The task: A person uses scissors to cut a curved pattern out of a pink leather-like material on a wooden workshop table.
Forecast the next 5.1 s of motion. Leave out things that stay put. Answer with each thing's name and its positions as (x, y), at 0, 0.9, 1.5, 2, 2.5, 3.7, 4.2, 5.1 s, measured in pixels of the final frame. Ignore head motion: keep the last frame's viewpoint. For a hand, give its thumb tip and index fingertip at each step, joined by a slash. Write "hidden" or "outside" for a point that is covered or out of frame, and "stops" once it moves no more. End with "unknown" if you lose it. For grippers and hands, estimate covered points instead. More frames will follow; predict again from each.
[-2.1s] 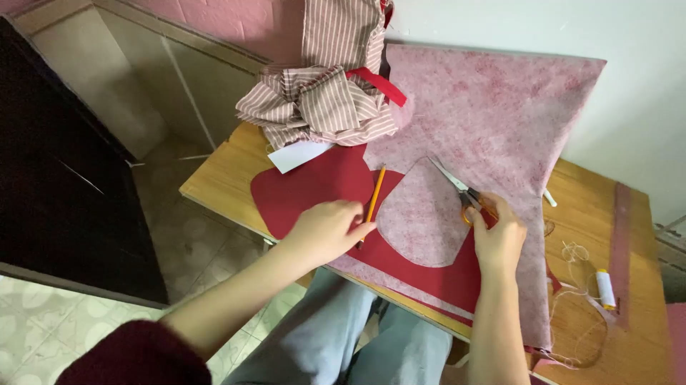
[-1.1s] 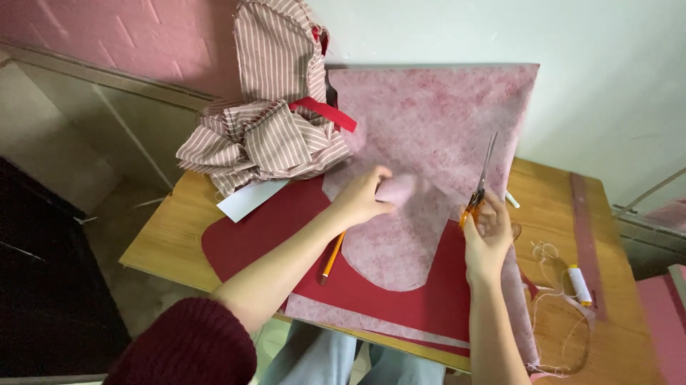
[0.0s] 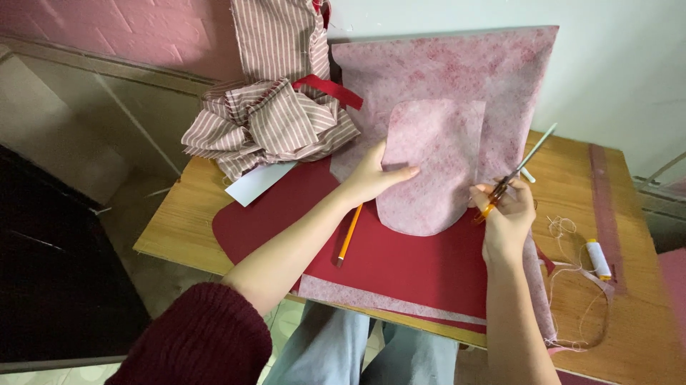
orange-handled scissors: (502, 187) (483, 180) (475, 180) (480, 183) (485, 181) (482, 176) stops
rounded pink fabric cutout: (431, 166) (428, 155) (424, 153) (429, 160) (430, 168) (432, 151) (426, 157) (427, 163)
left hand: (416, 174)/(409, 142) (410, 159)/(401, 138) (413, 156)/(402, 136) (416, 163)/(406, 142) (413, 172)/(406, 141) (408, 153)/(402, 131) (410, 159)/(404, 139) (412, 171)/(400, 137)
right hand: (473, 188)/(499, 179) (477, 188)/(470, 187) (476, 189)/(465, 201) (477, 190)/(466, 197) (479, 187)/(474, 190) (474, 187)/(477, 175) stops

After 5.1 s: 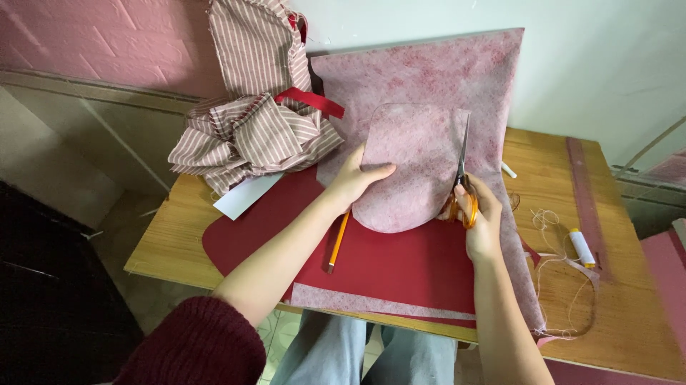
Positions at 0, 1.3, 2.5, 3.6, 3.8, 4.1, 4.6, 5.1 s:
orange-handled scissors: (461, 178) (466, 179) (488, 173) (451, 182) stops
rounded pink fabric cutout: (409, 166) (412, 170) (412, 177) (395, 142) (394, 142) (389, 138) (402, 150) (403, 145)
left hand: (395, 174)/(382, 143) (399, 177)/(390, 149) (397, 181)/(392, 159) (385, 159)/(373, 136) (385, 158)/(372, 134) (384, 154)/(369, 132) (398, 172)/(383, 138) (389, 169)/(377, 150)
right hand: (456, 187)/(456, 176) (457, 185)/(458, 176) (480, 177)/(481, 169) (453, 194)/(444, 187) (454, 191)/(446, 184) (458, 193)/(447, 187) (464, 192)/(455, 185) (458, 190)/(451, 181)

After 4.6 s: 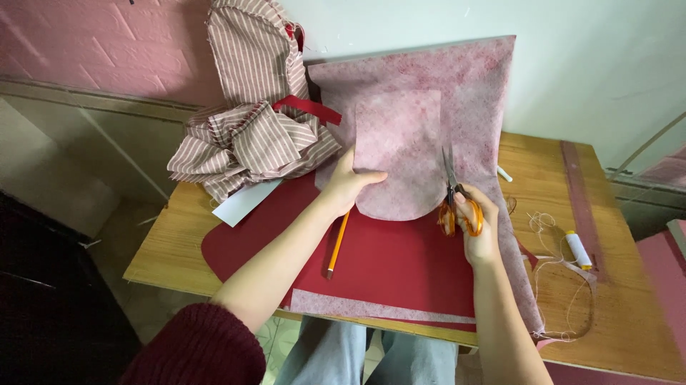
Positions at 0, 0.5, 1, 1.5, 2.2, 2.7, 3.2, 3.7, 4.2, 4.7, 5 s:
orange-handled scissors: (452, 189) (452, 188) (444, 191) (437, 193) (444, 189) (447, 188) (446, 188) (442, 193) (444, 191) (451, 188) (458, 184)
rounded pink fabric cutout: (399, 155) (400, 150) (377, 137) (378, 139) (388, 145) (389, 148) (386, 150) (387, 154) (393, 170) (396, 181) (400, 196)
left hand: (395, 177)/(380, 144) (386, 174)/(375, 155) (367, 142)/(360, 136) (369, 145)/(364, 141) (374, 157)/(368, 147) (376, 156)/(367, 140) (376, 150)/(366, 137) (378, 155)/(367, 139) (380, 172)/(377, 156) (375, 167)/(370, 161) (390, 190)/(376, 156)
right hand: (460, 196)/(452, 189) (454, 194)/(447, 185) (444, 199)/(437, 185) (442, 202)/(433, 184) (445, 198)/(440, 180) (446, 196)/(441, 179) (446, 199)/(441, 183) (441, 202)/(432, 188) (448, 195)/(439, 185) (455, 197)/(450, 182) (456, 190)/(455, 171)

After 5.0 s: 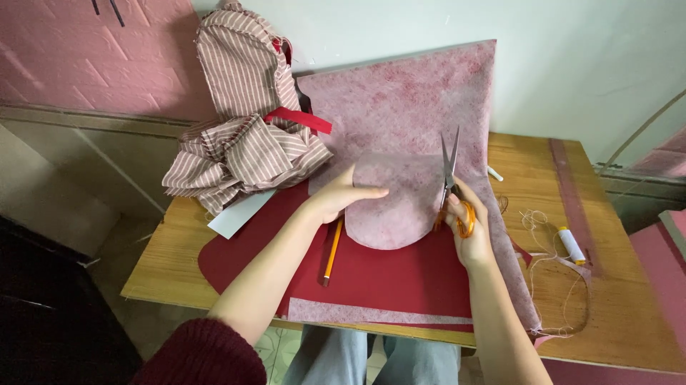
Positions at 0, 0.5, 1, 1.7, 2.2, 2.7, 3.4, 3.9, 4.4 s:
rounded pink fabric cutout: (393, 200) (394, 200) (390, 190) (401, 202) (388, 166) (382, 163) (392, 175) (396, 182) (398, 189)
left hand: (382, 194)/(368, 162) (377, 189)/(364, 165) (385, 175)/(371, 145) (384, 190)/(375, 152) (374, 163)/(369, 145) (367, 156)/(362, 143) (378, 169)/(372, 154) (382, 178)/(378, 161) (386, 185)/(382, 163)
right hand: (447, 192)/(445, 173) (444, 193)/(443, 174) (430, 202)/(438, 180) (437, 200)/(455, 182) (435, 193)/(440, 178) (435, 201)/(437, 179) (439, 201)/(433, 184) (442, 200)/(438, 182) (444, 199)/(442, 180)

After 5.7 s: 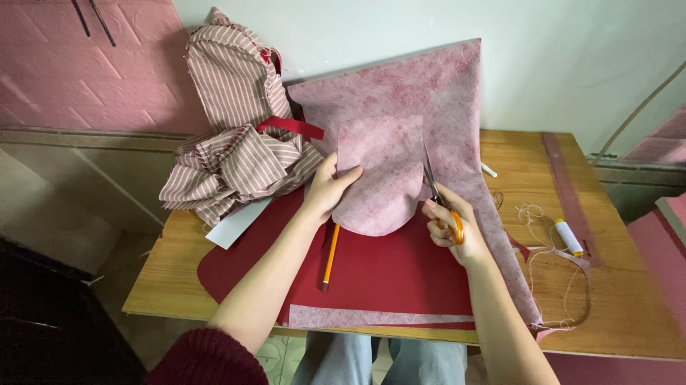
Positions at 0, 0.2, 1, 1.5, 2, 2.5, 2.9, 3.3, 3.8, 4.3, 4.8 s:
orange-handled scissors: (436, 195) (433, 194) (439, 194) (442, 195) (444, 195) (441, 191) (437, 194) (440, 194) (443, 195) (455, 193) (452, 194)
rounded pink fabric cutout: (379, 173) (377, 171) (384, 182) (385, 187) (384, 188) (378, 178) (378, 178) (380, 182) (384, 187) (383, 185) (375, 173)
right hand: (428, 203)/(423, 182) (425, 204)/(421, 183) (427, 199)/(426, 177) (428, 199)/(429, 173) (429, 198)/(430, 174) (429, 195)/(429, 180) (423, 202)/(427, 185) (426, 202)/(432, 183) (429, 199)/(435, 179) (438, 192)/(449, 174) (429, 195)/(446, 172)

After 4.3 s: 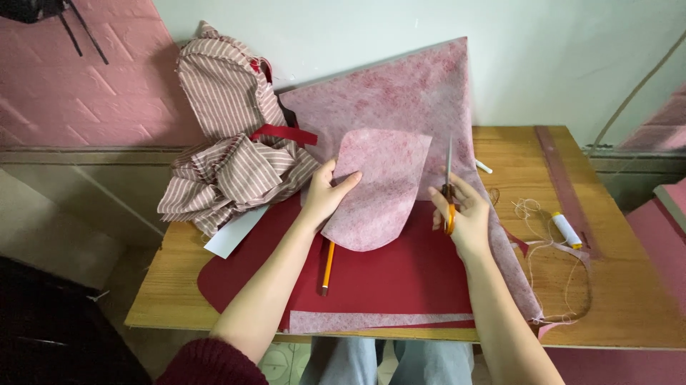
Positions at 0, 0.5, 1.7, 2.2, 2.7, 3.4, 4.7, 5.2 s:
orange-handled scissors: (448, 191) (445, 192) (412, 190) (412, 190) (413, 189) (415, 195) (408, 191) (410, 203)
rounded pink fabric cutout: (376, 187) (367, 176) (352, 179) stops
left hand: (363, 176)/(357, 163) (354, 167)/(346, 150) (349, 170)/(346, 160) (348, 172)/(346, 160) (349, 174)/(346, 159) (352, 169)/(348, 159) (347, 169)/(343, 159) (346, 168)/(341, 158)
right hand: (431, 191)/(441, 173) (422, 195)/(438, 171) (405, 214)/(413, 177) (408, 215)/(411, 178) (412, 214)/(416, 180) (404, 214)/(422, 176) (408, 220)/(411, 186) (398, 221)/(416, 181)

